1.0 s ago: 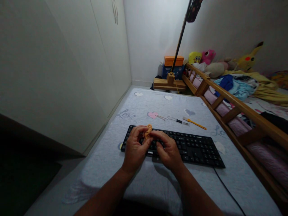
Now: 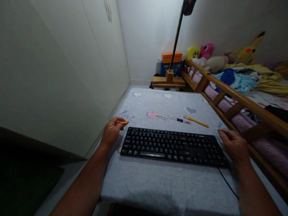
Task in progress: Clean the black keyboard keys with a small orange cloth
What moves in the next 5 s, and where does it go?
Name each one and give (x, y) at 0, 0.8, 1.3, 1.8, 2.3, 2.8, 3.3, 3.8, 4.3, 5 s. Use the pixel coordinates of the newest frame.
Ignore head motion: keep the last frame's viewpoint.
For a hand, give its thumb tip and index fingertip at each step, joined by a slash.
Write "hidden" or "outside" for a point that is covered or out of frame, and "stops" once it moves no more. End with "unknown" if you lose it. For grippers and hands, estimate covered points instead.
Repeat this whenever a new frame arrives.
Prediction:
small orange cloth: (125, 123) (124, 123) (126, 123) (129, 126) (127, 126) (128, 128) (124, 126) (123, 131) (120, 145) (121, 143)
left hand: (125, 122)/(125, 122) (126, 123)/(126, 122) (126, 124)/(128, 120) (130, 127)/(131, 126) (128, 125)/(129, 127) (129, 128)/(129, 129) (127, 128)/(127, 125) (126, 133)/(128, 132) (122, 147)/(124, 147) (122, 145)/(125, 145)
right hand: (220, 133)/(218, 132) (215, 134)/(214, 134) (213, 134)/(212, 135) stops

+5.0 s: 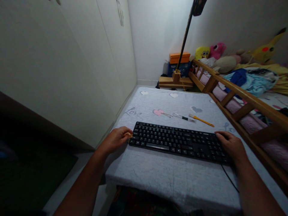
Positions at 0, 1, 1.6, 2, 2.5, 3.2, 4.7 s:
small orange cloth: (129, 134) (133, 138) (143, 141) (135, 139) (145, 145) (139, 142) (132, 139)
left hand: (131, 136)/(133, 136) (136, 139)/(137, 140) (143, 141)/(146, 142) (134, 140)/(137, 141) (145, 145)/(149, 147) (139, 144)/(142, 144) (132, 142)/(135, 141)

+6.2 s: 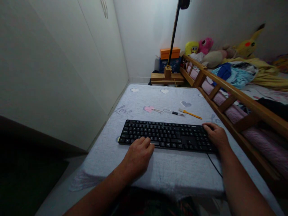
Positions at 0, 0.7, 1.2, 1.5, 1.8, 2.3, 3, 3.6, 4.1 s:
small orange cloth: hidden hidden (116, 142) (129, 137) (142, 137) hidden hidden hidden hidden
left hand: (149, 152)/(151, 153) (130, 147)/(130, 149) (117, 143)/(117, 144) (128, 137)/(130, 138) (142, 138)/(143, 139) (166, 141)/(164, 144) (178, 142)/(178, 144) (184, 147)/(182, 149) (169, 148)/(168, 151)

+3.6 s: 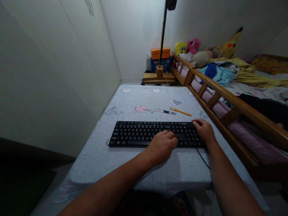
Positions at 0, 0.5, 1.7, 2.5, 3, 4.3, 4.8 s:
small orange cloth: hidden hidden (111, 143) (130, 137) (146, 138) hidden (139, 135)
left hand: (175, 144)/(173, 146) (161, 146)/(160, 149) (111, 144)/(112, 144) (130, 138)/(132, 138) (146, 137)/(147, 139) (161, 138)/(160, 141) (138, 135)/(138, 138)

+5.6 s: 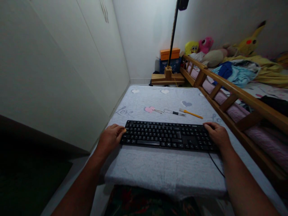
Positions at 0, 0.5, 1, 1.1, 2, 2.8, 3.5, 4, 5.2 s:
small orange cloth: (125, 130) (140, 132) (155, 133) (157, 133) hidden hidden hidden (179, 125) (167, 123)
left hand: (125, 131)/(125, 132) (140, 132)/(141, 133) (155, 133)/(156, 135) (157, 133)/(159, 135) (181, 134)/(180, 138) (179, 131)/(178, 134) (179, 129)/(178, 131) (180, 125)/(179, 125) (167, 123)/(167, 125)

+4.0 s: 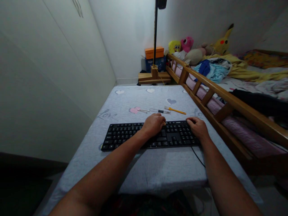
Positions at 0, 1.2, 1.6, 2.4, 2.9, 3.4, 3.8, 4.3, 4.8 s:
small orange cloth: (164, 124) (152, 123) (142, 123) (120, 124) (114, 124) (109, 122) (109, 129) (109, 128) (117, 129)
left hand: (164, 123)/(164, 123) (152, 122)/(152, 124) (142, 122)/(142, 123) (119, 123)/(120, 125) (115, 124)/(115, 125) (110, 122)/(111, 123) (110, 128)/(111, 129) (111, 128)/(111, 128) (118, 129)/(119, 129)

